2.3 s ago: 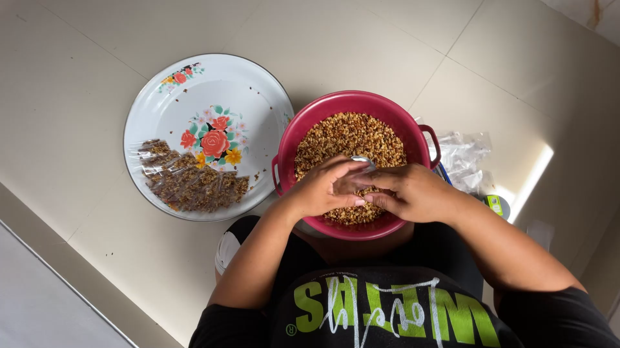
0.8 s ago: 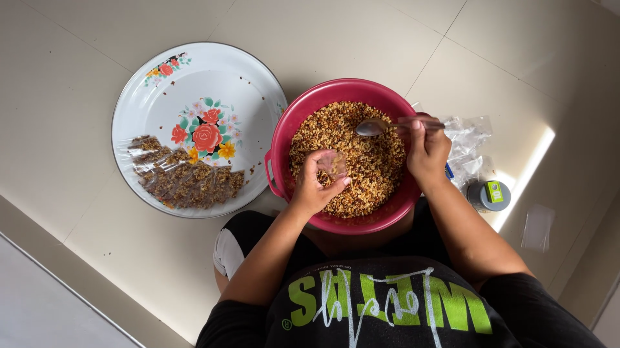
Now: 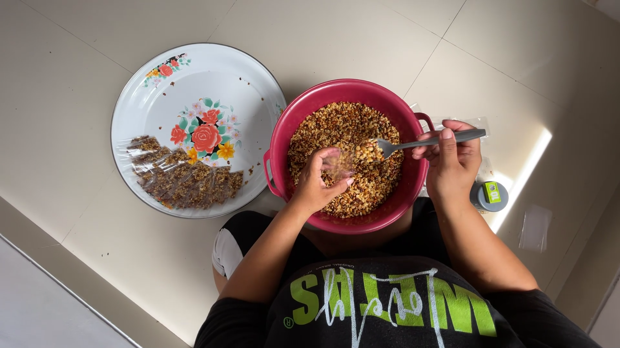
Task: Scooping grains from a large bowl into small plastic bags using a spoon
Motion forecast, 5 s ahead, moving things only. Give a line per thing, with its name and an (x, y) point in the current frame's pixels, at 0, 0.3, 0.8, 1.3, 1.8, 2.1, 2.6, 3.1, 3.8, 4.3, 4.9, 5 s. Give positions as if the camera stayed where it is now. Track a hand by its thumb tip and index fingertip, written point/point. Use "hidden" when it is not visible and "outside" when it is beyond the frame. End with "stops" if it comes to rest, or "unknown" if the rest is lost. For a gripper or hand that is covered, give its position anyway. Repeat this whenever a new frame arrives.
metal spoon: (418, 143) (407, 147) (395, 148) (378, 155) (403, 153) (398, 177) (403, 167) (393, 177) (387, 176) (384, 176) (363, 165) (365, 165)
small clear plastic bag: (336, 166) (336, 166) (336, 168) (343, 166) (335, 162) (332, 161) (333, 159) (335, 160) (331, 153) (326, 152) (322, 151) (321, 150)
left hand: (348, 182)/(334, 150) (349, 183)/(335, 151) (348, 182)/(334, 152) (348, 183)/(345, 163) (340, 171)/(338, 159) (337, 167)/(337, 157) (335, 169)/(334, 151) (337, 167)/(335, 152) (333, 170)/(329, 149) (332, 165)/(327, 148) (325, 158)/(323, 146) (325, 159)/(323, 146)
right hand: (449, 130)/(448, 122) (429, 136)/(432, 125) (411, 140)/(415, 126) (387, 150)/(385, 136) (414, 144)/(417, 146) (402, 176)/(400, 173) (427, 154)/(420, 158) (438, 198)/(431, 191) (401, 181)/(412, 168) (404, 172)/(410, 159) (374, 159)/(381, 155) (383, 154)/(384, 148)

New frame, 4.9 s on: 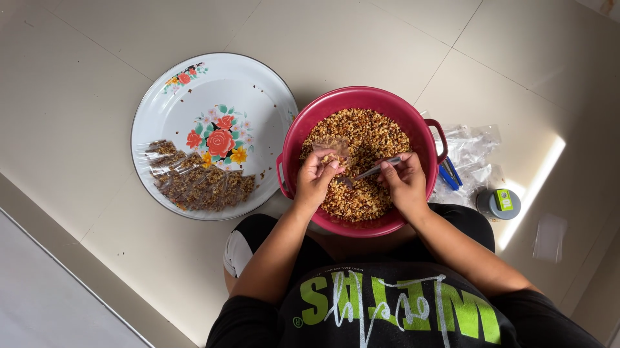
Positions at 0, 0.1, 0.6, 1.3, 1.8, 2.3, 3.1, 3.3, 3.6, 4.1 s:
metal spoon: (373, 170) (375, 170) (395, 170) (421, 126) (397, 141) (385, 156) (408, 158) (416, 155) (444, 134) (418, 134)
small clear plastic bag: (332, 156) (332, 154) (340, 160) (353, 174) (353, 172) (352, 169) (343, 161) (350, 168) (356, 173) (358, 171)
left hand: (336, 162)/(334, 150) (336, 163)/(334, 151) (345, 173)/(339, 153) (357, 188)/(355, 164) (358, 187)/(356, 168) (356, 181)/(355, 167) (350, 175)/(348, 159) (352, 178)/(351, 164) (358, 185)/(360, 170) (358, 186)/(359, 170)
right hand: (384, 164)/(391, 160) (393, 159)/(394, 153) (417, 154)/(416, 151) (450, 105)/(453, 99) (416, 133)/(413, 126) (396, 156)/(391, 152) (430, 146)/(428, 145) (443, 138)/(440, 136) (478, 120)/(478, 117) (451, 121)/(453, 116)

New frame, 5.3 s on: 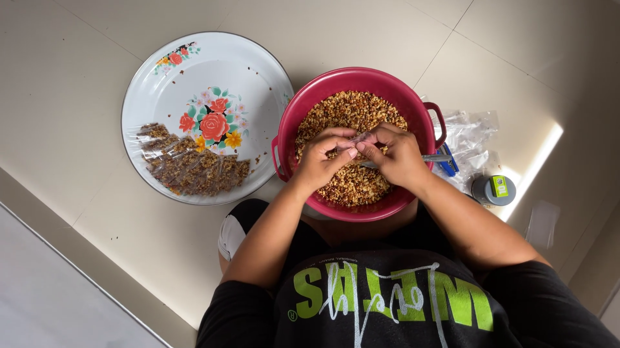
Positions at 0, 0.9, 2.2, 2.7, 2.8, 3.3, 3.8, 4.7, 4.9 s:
small clear plastic bag: (356, 143) (357, 128) (360, 151) (344, 152) (327, 150) (234, 144) (252, 161) stops
left hand: (352, 150)/(354, 142) (356, 134)/(358, 134) (352, 144)/(356, 143) (335, 146)/(337, 145) (321, 143)/(323, 139) (234, 146)/(234, 145) (252, 180)/(261, 172) (266, 184)/(261, 176) (258, 193)/(255, 186)
right hand: (358, 145)/(364, 147) (358, 132)/(361, 130) (353, 169)/(348, 145) (350, 167)/(344, 159) (356, 161)/(352, 161) (476, 130)/(470, 123) (464, 158)/(461, 154) (439, 145)/(451, 128) (432, 141)/(440, 133)

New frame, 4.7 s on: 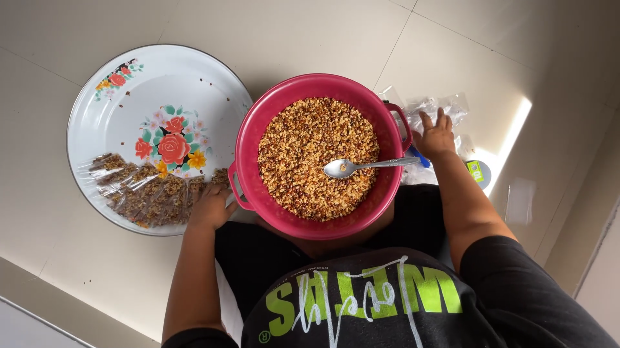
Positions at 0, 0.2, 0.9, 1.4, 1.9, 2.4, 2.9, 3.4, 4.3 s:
small clear plastic bag: hidden hidden hidden (356, 171) (339, 182) (343, 193) (331, 192) (336, 203) (323, 198)
left hand: (240, 200)/(233, 191) (232, 212)/(227, 204) (201, 217)/(201, 207) (332, 194)/(326, 162) (324, 178)/(323, 169) (327, 181)/(326, 177) (333, 177)/(336, 177) (328, 169)/(332, 183) (333, 219)/(333, 179)
right hand: (413, 132)/(422, 113) (406, 129)/(412, 118) (445, 142)/(439, 127) (379, 171)/(381, 151) (356, 186)/(354, 167) (360, 161)/(344, 161) (339, 181)/(342, 169) (342, 183)/(335, 179) (331, 215)/(331, 213)

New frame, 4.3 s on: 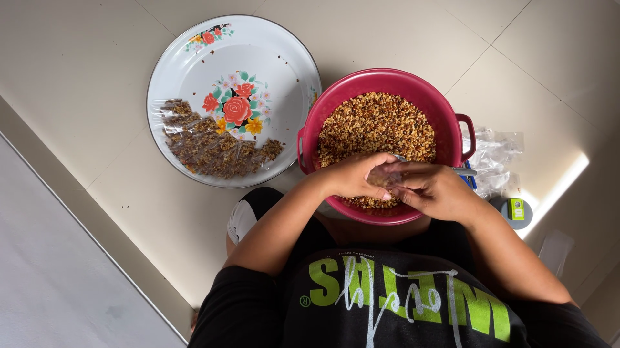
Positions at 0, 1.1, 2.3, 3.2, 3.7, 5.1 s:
metal spoon: (459, 171) (421, 163) (459, 149) (441, 149) (440, 137) (465, 124)
small clear plastic bag: (385, 177) (360, 155) (367, 157) (370, 159) (379, 160) (379, 155)
left hand: (387, 200)/(394, 166) (375, 169)/(364, 140) (378, 174)/(369, 141) (377, 176)/(371, 142) (373, 172)/(375, 164) (371, 173)/(376, 146)
right hand: (392, 191)/(392, 190) (445, 169)/(452, 158) (497, 140)/(485, 142) (460, 142)/(454, 146) (479, 147)/(462, 143) (500, 106)/(482, 115)

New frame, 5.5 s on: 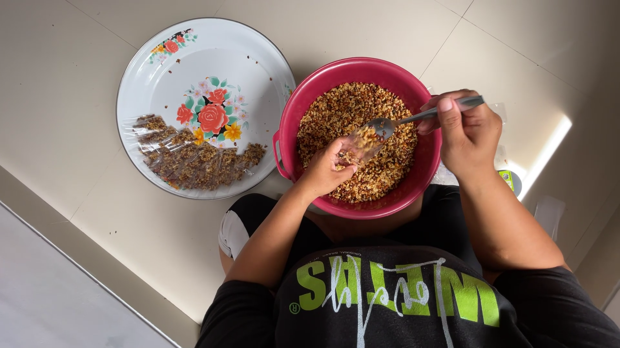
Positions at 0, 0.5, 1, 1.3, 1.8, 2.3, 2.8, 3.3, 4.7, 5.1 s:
metal spoon: (420, 116) (396, 135) (410, 128) (393, 142) (446, 107) (421, 112) (442, 132) (410, 151) (425, 148) (425, 148)
small clear plastic bag: (359, 148) (354, 151) (342, 139) (343, 138) (360, 147) (362, 147) (354, 152) (354, 159) (364, 153) (361, 154)
left hand: (353, 168)/(355, 143) (358, 163)/(356, 149) (349, 148)/(350, 138) (352, 153)/(349, 135) (359, 164)/(364, 149) (359, 165)/(361, 154) (359, 160)/(363, 145) (353, 153)/(358, 148) (357, 156)/(361, 155) (355, 156)/(356, 155)
right hand: (445, 99)/(434, 107) (416, 142)/(407, 140) (435, 113)/(426, 117) (409, 123)/(402, 131) (480, 83)/(463, 95) (447, 92)/(433, 101) (483, 128)/(477, 123) (445, 151)/(458, 144) (368, 153)/(370, 154) (365, 155)/(368, 157)

